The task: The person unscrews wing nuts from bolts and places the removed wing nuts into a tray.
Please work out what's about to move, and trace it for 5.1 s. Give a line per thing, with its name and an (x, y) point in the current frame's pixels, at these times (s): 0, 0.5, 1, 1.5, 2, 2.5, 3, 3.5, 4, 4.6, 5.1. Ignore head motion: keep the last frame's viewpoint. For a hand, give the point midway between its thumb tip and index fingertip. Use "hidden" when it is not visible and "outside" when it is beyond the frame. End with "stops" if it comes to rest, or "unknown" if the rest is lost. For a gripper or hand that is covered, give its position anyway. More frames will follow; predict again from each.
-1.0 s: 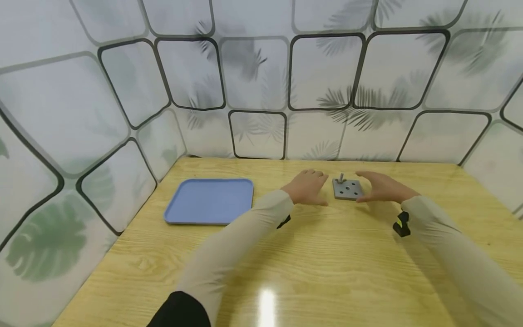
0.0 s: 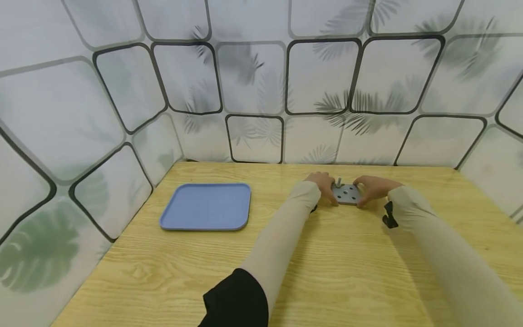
gray metal plate with holes and bolt: (346, 193) (348, 189) (354, 174) (344, 182) (338, 189) (342, 188) (336, 195) stops
metal wing nut: (338, 186) (336, 184) (340, 175) (331, 180) (328, 186) (326, 186) (322, 193) stops
left hand: (336, 193) (337, 196) (346, 188) (338, 194) (334, 199) (321, 185) (321, 190) stops
right hand: (354, 195) (356, 187) (359, 161) (342, 170) (333, 181) (337, 174) (331, 184) stops

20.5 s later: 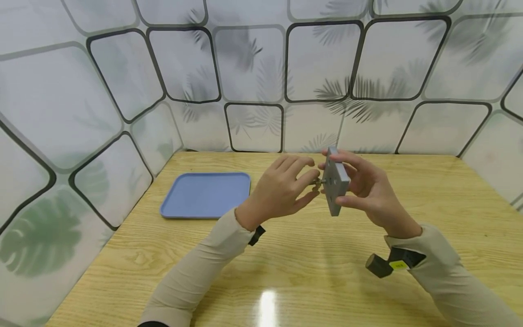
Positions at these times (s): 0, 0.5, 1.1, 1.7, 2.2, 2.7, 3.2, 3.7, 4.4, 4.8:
left hand: (316, 182) (316, 177) (315, 176) (316, 182) (314, 175) (316, 182) (311, 173) (316, 184) (314, 176) (315, 182)

